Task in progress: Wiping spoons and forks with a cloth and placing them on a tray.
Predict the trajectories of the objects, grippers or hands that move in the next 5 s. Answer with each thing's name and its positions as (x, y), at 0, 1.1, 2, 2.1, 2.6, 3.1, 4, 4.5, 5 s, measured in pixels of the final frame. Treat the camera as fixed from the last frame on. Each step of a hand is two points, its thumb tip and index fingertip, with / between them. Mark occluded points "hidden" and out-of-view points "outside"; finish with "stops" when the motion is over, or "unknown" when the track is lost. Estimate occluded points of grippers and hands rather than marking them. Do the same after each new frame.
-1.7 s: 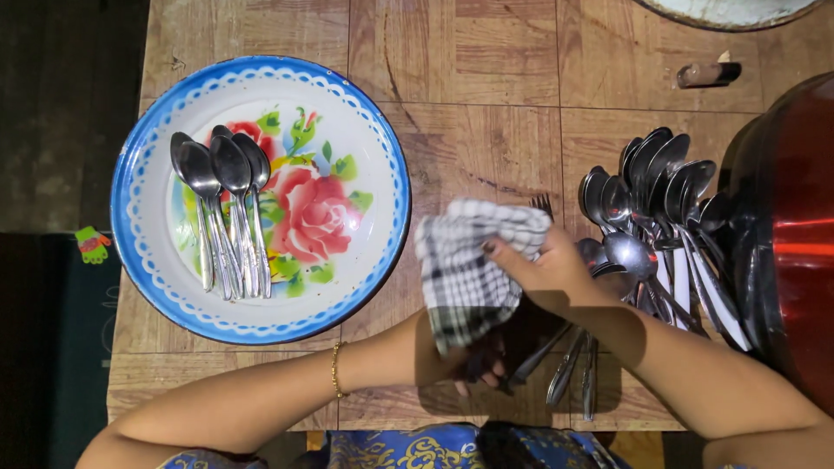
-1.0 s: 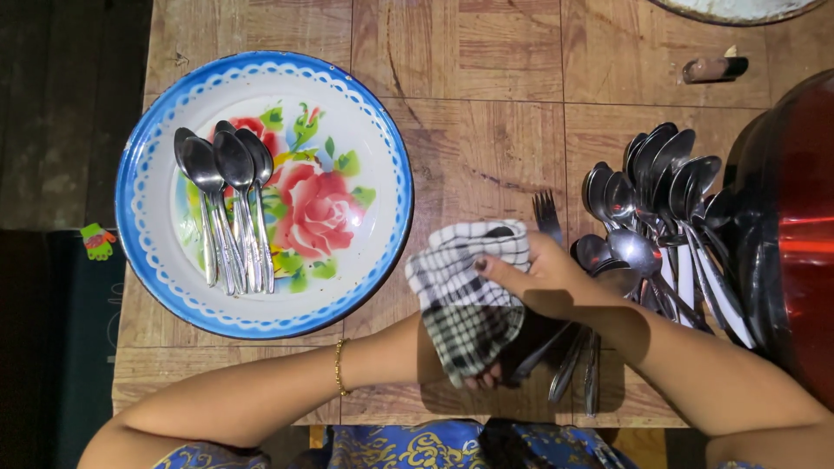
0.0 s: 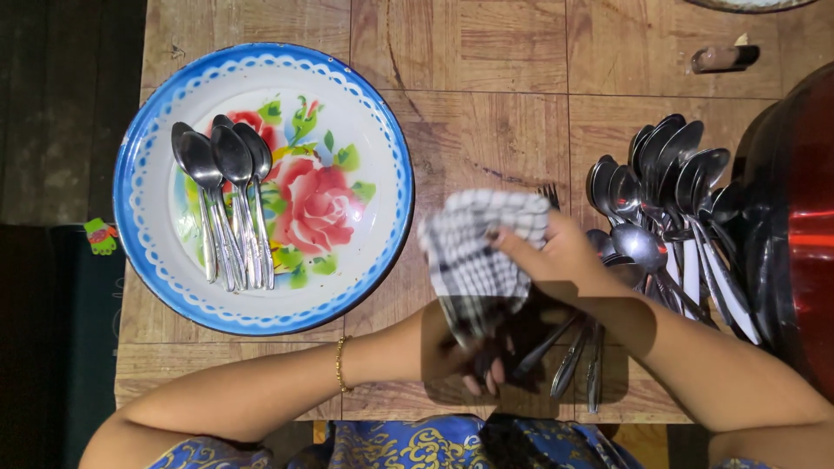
black and white checkered cloth: (480, 258) (481, 241) (482, 254) (485, 241) (479, 244) (477, 247) (474, 247) (472, 250) (478, 245)
steel spoon: (487, 328) (487, 314) (489, 322) (488, 314) stops
left hand: (491, 344)/(503, 346) (498, 321)/(503, 338) (493, 336)/(504, 344) (491, 336)/(502, 343) (494, 335)/(507, 346) (490, 318)/(504, 336) (495, 337)/(501, 360) (490, 326)/(498, 359) (499, 326)/(492, 354)
right hand: (497, 248)/(484, 223) (492, 227)/(480, 216) (501, 241)/(491, 217) (503, 234)/(493, 214) (498, 235)/(489, 215) (489, 229)/(478, 214) (493, 239)/(482, 216) (492, 239)/(479, 224) (492, 223)/(480, 214)

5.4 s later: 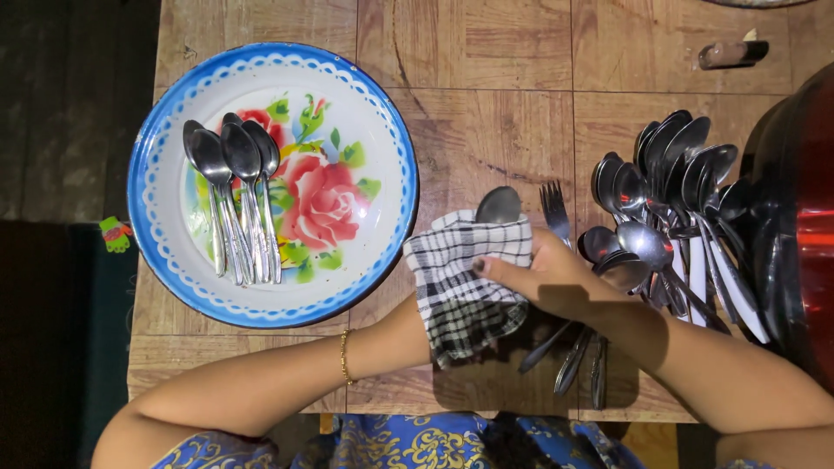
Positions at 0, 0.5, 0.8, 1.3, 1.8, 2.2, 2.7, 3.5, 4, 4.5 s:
black and white checkered cloth: (467, 280) (468, 287) (484, 241) (477, 247) (479, 246) (479, 246) (476, 251) (477, 259) (476, 252) (482, 242)
steel spoon: (490, 284) (492, 292) (493, 300) stops
left hand: (495, 332)/(493, 351) (495, 330)/(497, 339) (494, 326)/(495, 349) (493, 328)/(510, 328) (497, 335)/(500, 350) (501, 326)/(506, 332) (488, 317)/(496, 351) (504, 353)/(501, 359) (498, 347)/(501, 354) (504, 338)/(492, 371)
right hand: (482, 267)/(469, 251) (481, 270)/(466, 255) (489, 224)/(478, 208) (489, 234)/(478, 225) (488, 233)/(477, 229) (490, 234)/(476, 222) (492, 243)/(478, 226) (489, 239)/(478, 233) (495, 242)/(481, 216) (495, 228)/(483, 217)

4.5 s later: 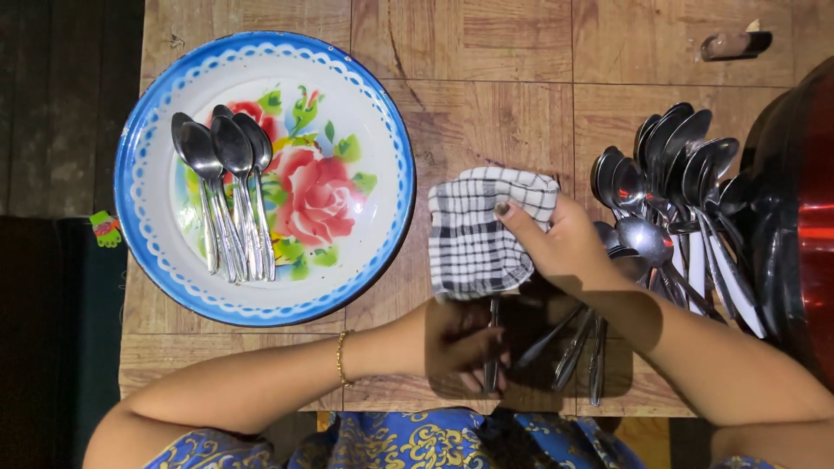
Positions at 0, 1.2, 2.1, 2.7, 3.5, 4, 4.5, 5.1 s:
black and white checkered cloth: (485, 231) (468, 283) (465, 271) (478, 253) (469, 267) (463, 273) (468, 270) (482, 236)
steel spoon: (495, 294) (486, 284) (482, 265) (491, 283) (487, 278) (485, 283) (488, 283) (495, 291)
left hand: (506, 328)/(493, 361) (483, 311)/(506, 309) (481, 298)/(497, 318) (490, 331)/(496, 327) (484, 319)/(501, 320) (477, 314)/(499, 317) (486, 317)/(495, 318) (504, 330)/(489, 347)
right hand: (498, 215)/(486, 205) (473, 255)/(462, 253) (472, 251)/(461, 239) (486, 237)/(472, 228) (478, 254)/(465, 249) (474, 264)/(460, 254) (480, 256)/(467, 254) (488, 221)/(479, 209)

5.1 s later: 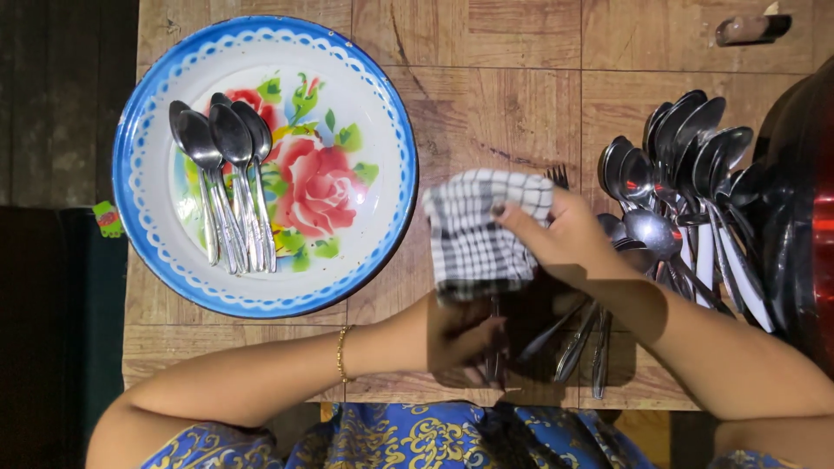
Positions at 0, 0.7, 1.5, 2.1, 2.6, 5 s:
black and white checkered cloth: (483, 231) (476, 253) (492, 224) (485, 224) (472, 256) (436, 305)
steel spoon: (496, 287) (495, 279) (498, 278) (497, 281) (493, 257) (221, 204)
left hand: (505, 326)/(490, 343) (494, 321)/(498, 332) (508, 327)/(501, 345) (504, 319)/(492, 334) (483, 300)/(491, 299) unknown
right hand: (490, 215)/(480, 203) (488, 237)/(475, 235) (502, 207)/(491, 190) (500, 213)/(490, 203) (491, 239)/(483, 228) (443, 283)/(452, 292)

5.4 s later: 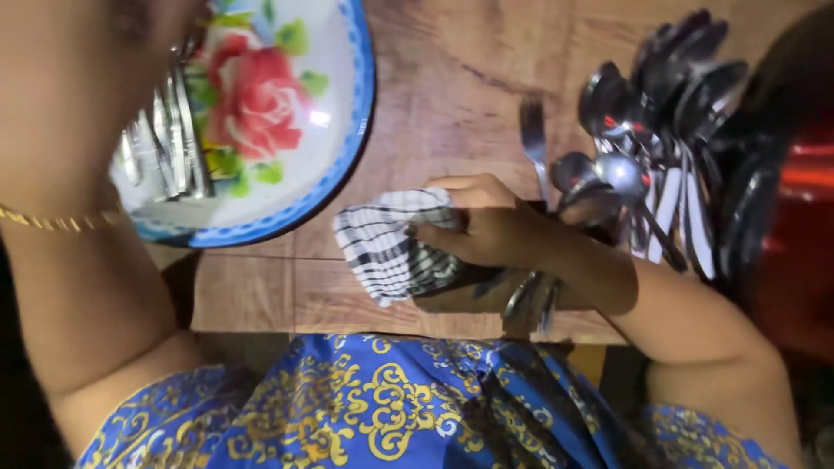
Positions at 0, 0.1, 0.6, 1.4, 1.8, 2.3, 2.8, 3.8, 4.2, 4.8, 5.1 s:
black and white checkered cloth: (397, 242) (401, 241) (402, 246) (434, 139) (444, 179) (465, 164) (455, 180) (451, 197) (447, 186) (475, 139) (446, 188)
steel spoon: hidden hidden (610, 147) (193, 16) (440, 210) (480, 240) (460, 242) (454, 247) (456, 244) (459, 219) (455, 234)
left hand: (245, 16)/(201, 23) (367, 66)/(334, 56) (567, 157)/(558, 149) outside (424, 155)/(428, 139) (455, 259)/(482, 249) (466, 267)/(470, 293) (460, 282)/(457, 309) (462, 267)/(475, 298) (459, 249)/(469, 274) (453, 263)/(461, 293)
right hand: (419, 232)/(418, 218) (427, 234)/(416, 218) (429, 231)/(462, 234) (477, 133)/(462, 129) (441, 195)/(441, 141) (465, 178)/(462, 139) (465, 202)/(446, 155) (464, 227)/(450, 201) (463, 216)/(444, 181) (475, 171)/(469, 142) (459, 220)/(445, 180)

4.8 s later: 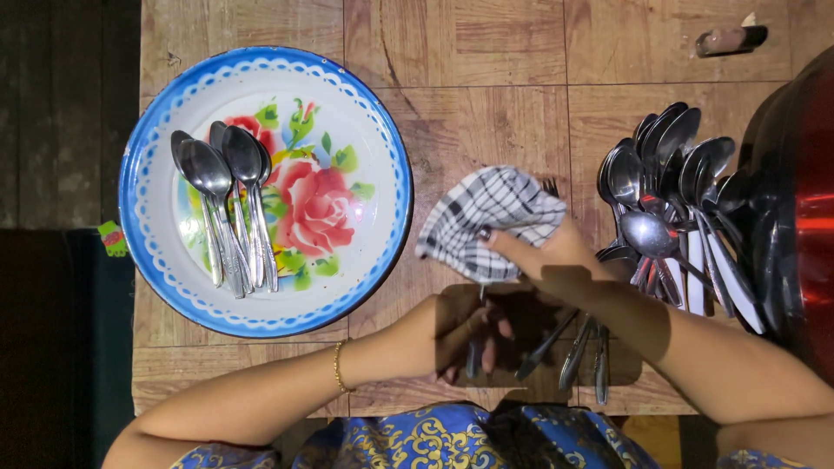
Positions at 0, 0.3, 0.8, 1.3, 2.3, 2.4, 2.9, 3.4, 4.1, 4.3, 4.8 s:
black and white checkered cloth: (489, 221) (469, 263) (470, 255) (471, 261) (493, 220) (484, 229) (478, 238) (478, 241) (471, 252) stops
steel spoon: (483, 289) (482, 302) (480, 297) (484, 306) (483, 288) (481, 292) stops
left hand: (487, 315)/(499, 337) (483, 328)/(494, 355) (481, 321)/(488, 357) (485, 341)/(492, 369) (483, 317)/(479, 342) (485, 312)/(481, 349) (487, 308)/(480, 356) (486, 301)/(480, 348) (488, 311)/(488, 361) stops
right hand: (492, 247)/(484, 224) (484, 290)/(468, 257) (480, 282)/(464, 258) (485, 285)/(469, 256) (476, 241)/(482, 203) (471, 256)/(466, 220) (472, 263)/(466, 220) (477, 264)/(469, 229) (480, 280)/(463, 239) (480, 274)/(461, 235) (474, 273)/(459, 234)

